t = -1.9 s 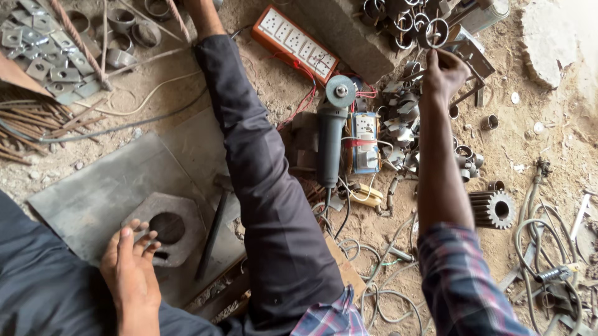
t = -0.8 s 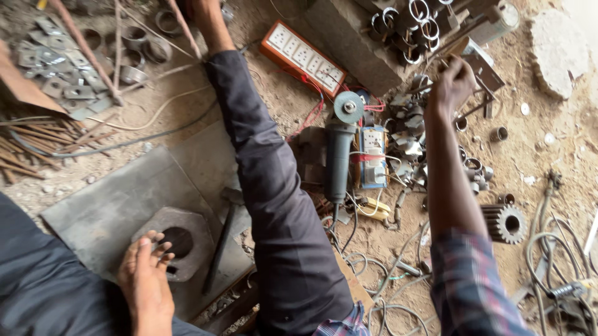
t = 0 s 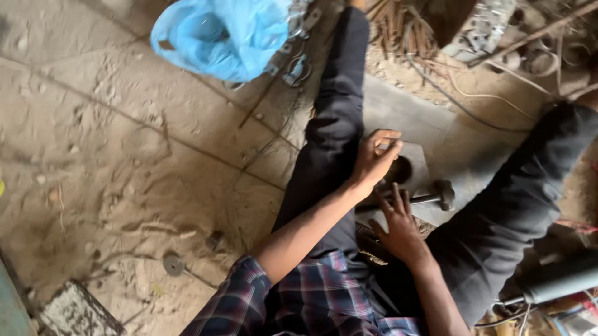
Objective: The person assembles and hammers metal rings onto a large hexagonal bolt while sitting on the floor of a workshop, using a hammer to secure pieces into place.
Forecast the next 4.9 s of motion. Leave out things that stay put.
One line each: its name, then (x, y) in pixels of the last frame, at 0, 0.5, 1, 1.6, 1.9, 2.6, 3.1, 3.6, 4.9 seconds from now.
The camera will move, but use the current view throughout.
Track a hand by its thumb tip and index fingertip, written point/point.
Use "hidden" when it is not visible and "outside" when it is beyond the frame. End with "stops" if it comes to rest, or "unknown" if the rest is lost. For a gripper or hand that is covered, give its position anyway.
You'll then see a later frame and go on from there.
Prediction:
short steel pipe ring: hidden hidden (520, 56) (541, 74) (447, 125) (379, 150) (381, 145) (383, 151) (387, 150)
dark-handled steel hammer: (422, 199) (422, 199) (422, 199) (422, 199) (422, 199) (422, 199) (392, 194) (399, 187) (423, 184)
left hand: (399, 144)/(398, 135) (389, 144)/(391, 146) (391, 142)/(395, 142) (402, 145)/(405, 145) (402, 139)/(403, 138) (380, 135)/(384, 144) (389, 148)/(379, 135) (389, 155)/(382, 143) (394, 153)/(388, 143)
right hand: (368, 224)/(374, 192) (401, 189)/(403, 180) (503, 73)/(528, 54) (527, 76)/(547, 69) (441, 131)/(464, 121) (413, 174)/(421, 163) (408, 180)/(431, 165) (416, 177)/(439, 150) (428, 162)/(464, 151)

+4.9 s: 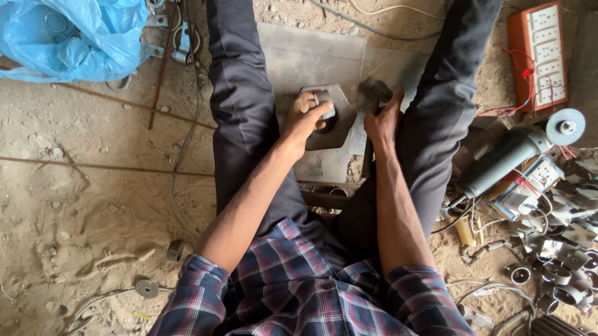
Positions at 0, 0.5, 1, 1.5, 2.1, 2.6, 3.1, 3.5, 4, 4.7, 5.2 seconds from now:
short steel pipe ring: (323, 104) (326, 94) (330, 95) (331, 96) (330, 93) (323, 95) (330, 97) (328, 96) (324, 94) stops
dark-handled steel hammer: (370, 126) (366, 117) (362, 119) (370, 118) (364, 136) (361, 149) stops
left hand: (330, 105)/(323, 96) (340, 104)/(323, 74) (339, 109)/(320, 73) (341, 109)/(320, 70) (337, 100)/(329, 75) (334, 94)/(319, 90) (340, 102)/(328, 83) (339, 98)/(324, 82) (310, 89)/(330, 81) stops
right hand: (372, 101)/(402, 78) (364, 112)/(379, 84) (359, 113)/(385, 83) (368, 110)/(391, 83) (370, 117)/(363, 117) (360, 126)/(357, 123) (347, 127)/(353, 130) (347, 127)/(352, 130) (347, 127)/(354, 129) stops

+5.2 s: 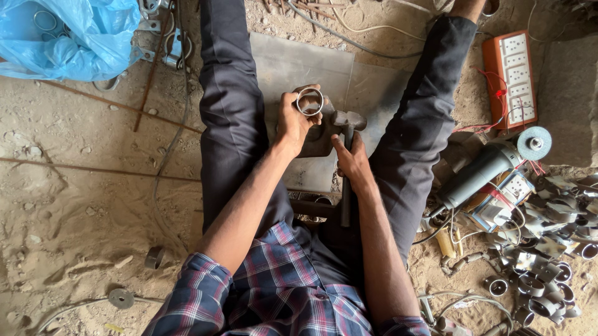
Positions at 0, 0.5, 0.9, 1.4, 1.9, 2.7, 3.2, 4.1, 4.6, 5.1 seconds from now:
short steel pipe ring: (310, 101) (309, 101) (310, 101) (310, 101) (316, 97) (329, 102) (479, 186) (462, 186) stops
dark-handled steel hammer: (348, 153) (348, 153) (348, 153) (348, 154) (347, 154) (381, 148) (493, 253) (489, 244) (478, 235) (502, 234)
left hand: (296, 95)/(317, 88) (296, 94)/(318, 87) (295, 93)/(317, 87) (296, 93)/(318, 87) (301, 94)/(319, 82) (344, 119)/(332, 90) (471, 198)/(490, 180) (458, 177)/(465, 178) (461, 173)/(463, 175) (453, 172)/(457, 174)
right hand: (334, 136)/(342, 134) (332, 135)/(345, 133) (332, 135)/(343, 134) (332, 136)/(345, 134) (343, 135)/(344, 137) (381, 145)/(386, 128) (485, 252)/(517, 244) (485, 239)/(510, 233) (476, 229)/(498, 221) (495, 227)/(519, 222)

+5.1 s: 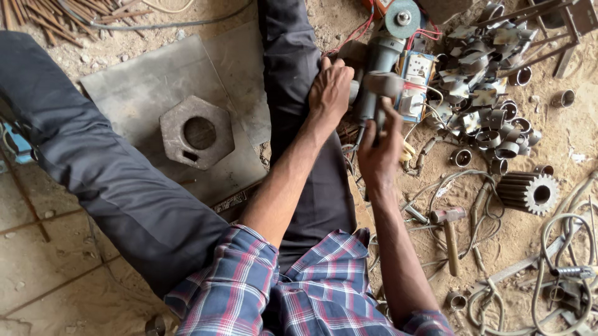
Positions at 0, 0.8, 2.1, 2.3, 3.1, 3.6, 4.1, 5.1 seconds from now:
short steel pipe ring: (352, 91) (355, 92) (353, 93) (350, 94) (354, 68) (354, 90) stops
dark-handled steel hammer: (379, 123) (407, 117) (380, 119) (383, 120) (397, 145) (380, 125) (378, 116) (380, 116)
left hand: (339, 81)/(343, 80) (343, 102)/(350, 79) (346, 102)/(351, 77) (344, 104)/(349, 77) (358, 84)/(359, 49) (345, 96)/(354, 72) (333, 81)/(352, 48) (342, 93)/(349, 38)
right hand: (372, 120)/(383, 103) (398, 116)/(422, 98) (375, 120)/(385, 100) (382, 118)/(396, 100) (391, 138)/(412, 130) (375, 123)/(392, 101) (375, 114)/(392, 90) (374, 116)/(386, 94)

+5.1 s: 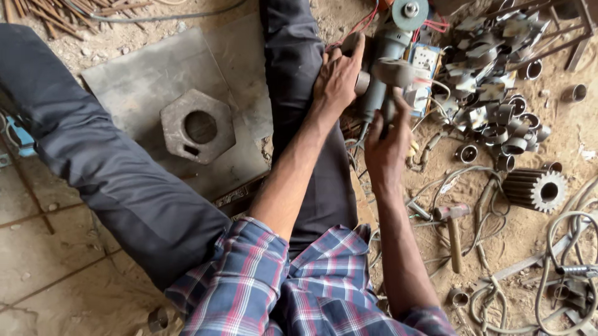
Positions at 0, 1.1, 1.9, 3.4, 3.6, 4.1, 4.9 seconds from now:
short steel pipe ring: (361, 83) outside hidden hidden hidden hidden hidden
dark-handled steel hammer: (388, 112) (256, 87) (250, 73) stops
left hand: (348, 87)/(357, 31) outside (111, 212)/(115, 206) (108, 165)/(116, 164) (106, 165)/(114, 164) (102, 163)/(112, 162) (108, 167)/(118, 166)
right hand: (381, 112)/(395, 89) (223, 100)/(233, 69) (252, 93)/(237, 64) (248, 135)/(251, 128) (246, 133)/(249, 129) (249, 141)/(253, 137) (252, 129)/(250, 127)

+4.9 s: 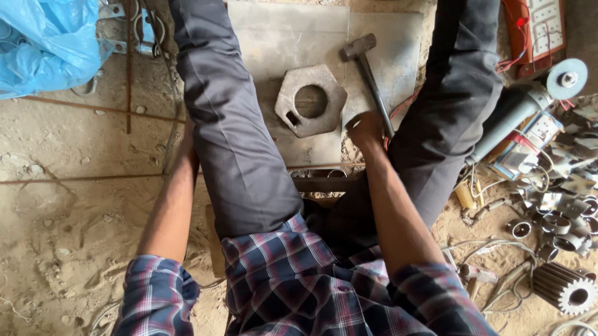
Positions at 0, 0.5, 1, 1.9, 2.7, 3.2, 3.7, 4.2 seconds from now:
short steel pipe ring: hidden hidden hidden hidden (152, 105) (258, 102) (519, 145) (511, 139)
dark-handled steel hammer: (370, 80) (370, 80) (370, 80) (370, 80) (361, 75) (359, 76) (535, 163) (484, 202)
left hand: (218, 96)/(223, 100) (213, 104)/(218, 108) (222, 94)/(227, 99) (213, 106)/(218, 113) (127, 77)/(151, 82) (243, 79)/(265, 85) (514, 170)/(542, 129) (496, 157)/(534, 132)
right hand: (349, 128)/(347, 125) (349, 84)/(353, 59) (344, 86)/(350, 55) (349, 81)/(349, 53) (357, 79)/(373, 71) (375, 66)/(363, 70) outside/(571, 168) (523, 209)/(517, 202)

